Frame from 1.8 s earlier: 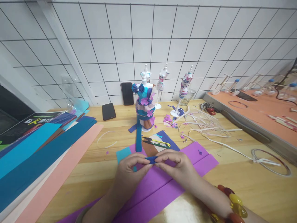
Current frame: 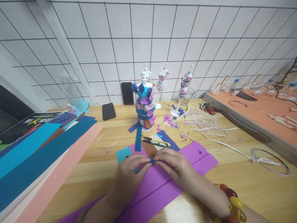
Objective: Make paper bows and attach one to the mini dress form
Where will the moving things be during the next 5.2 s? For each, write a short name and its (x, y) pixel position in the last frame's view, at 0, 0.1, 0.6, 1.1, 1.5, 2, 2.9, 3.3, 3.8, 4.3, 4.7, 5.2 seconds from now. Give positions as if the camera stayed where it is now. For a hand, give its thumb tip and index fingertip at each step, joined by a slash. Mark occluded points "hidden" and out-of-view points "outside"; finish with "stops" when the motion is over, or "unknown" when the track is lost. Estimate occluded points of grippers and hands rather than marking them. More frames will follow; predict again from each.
left hand: (150, 164)/(152, 163) (149, 164)/(151, 162) (148, 163)/(152, 162) (149, 165)/(153, 164) (148, 162)/(150, 161) (150, 164)/(152, 165) (150, 165)/(153, 166) (149, 165)/(153, 165) (150, 160)/(150, 154) (150, 161)/(150, 155) (150, 163)/(148, 153) (151, 167)/(149, 153)

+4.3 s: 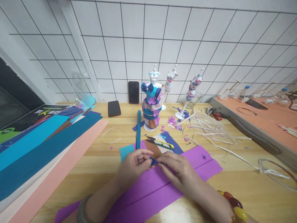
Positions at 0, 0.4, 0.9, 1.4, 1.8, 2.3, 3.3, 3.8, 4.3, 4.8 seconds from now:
left hand: (154, 160)/(154, 154) (154, 162)/(152, 152) (154, 166)/(153, 152) (154, 164)/(153, 151) (155, 167)/(155, 152) (153, 167)/(159, 163) (150, 166)/(154, 167) (151, 166)/(156, 166) (153, 166)/(160, 165) (154, 166)/(160, 166)
right hand: (162, 165)/(155, 164) (162, 164)/(154, 161) (162, 163)/(157, 159) (161, 165)/(156, 165) (162, 164)/(159, 163) (161, 168)/(158, 166) (159, 169)/(154, 158) (161, 167)/(156, 166) (161, 167)/(157, 167) (160, 168)/(158, 168)

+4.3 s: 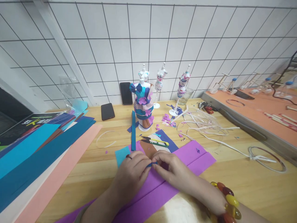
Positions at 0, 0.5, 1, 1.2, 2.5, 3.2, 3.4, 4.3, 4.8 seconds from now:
left hand: (148, 166)/(155, 164) (149, 166)/(155, 165) (148, 166)/(155, 165) (148, 167)/(155, 165) (148, 167)/(154, 167) (150, 168)/(154, 165) (149, 167)/(154, 168) (148, 167)/(150, 168) (146, 167)/(149, 169)

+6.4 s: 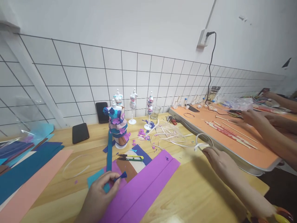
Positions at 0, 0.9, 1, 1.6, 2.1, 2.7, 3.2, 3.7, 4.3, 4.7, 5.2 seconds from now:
small dark blue paper piece: (123, 176) (114, 169) (116, 169) (112, 168) (118, 171) (112, 167) (111, 166) (119, 171) (124, 176) (116, 170) (121, 173)
long white tape strip: (201, 146) (123, 175) (123, 178) (121, 172) (123, 172) (119, 170) (121, 169) (123, 175) (127, 182) (125, 183) (122, 189)
thin tape roll ring: (205, 142) (126, 169) (127, 169) (129, 165) (132, 164) (145, 159) (146, 161) stops
left hand: (120, 179)/(120, 180) (110, 174)/(112, 173) (112, 174)/(114, 174) (111, 171)/(111, 171) (115, 177)/(117, 174) (110, 174)/(112, 170) (110, 169)/(110, 170) (119, 176)/(119, 176) (124, 180)/(123, 183) (115, 174)/(116, 175) (120, 177)/(120, 179)
right hand: (204, 155)/(203, 154) (131, 177)/(132, 182) (131, 179)/(132, 182) (133, 175)/(137, 171) (126, 184)/(123, 190) (145, 155)/(143, 157) (131, 200)/outside (127, 184)/(129, 179) (128, 182)/(130, 179) (131, 184)/(126, 181) (125, 187)/(127, 191)

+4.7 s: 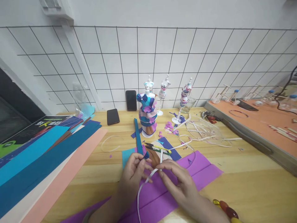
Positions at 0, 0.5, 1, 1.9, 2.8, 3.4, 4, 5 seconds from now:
small dark blue paper piece: (146, 156) (151, 161) (156, 165) stops
long white tape strip: (155, 171) (151, 176) (150, 177) (152, 177) (158, 178) (157, 180) (158, 179) (155, 178)
left hand: (145, 159)/(145, 160) (150, 164)/(150, 166) (156, 170)/(157, 170) (154, 172)/(156, 170) (154, 170)/(158, 170) (153, 167)/(155, 175) (156, 173)/(155, 172) (151, 171)/(154, 167)
right hand: (162, 174)/(157, 170) (155, 175)/(156, 179) (155, 173)/(156, 178) (156, 170)/(158, 175) (157, 168)/(159, 175) (156, 171)/(158, 178) stops

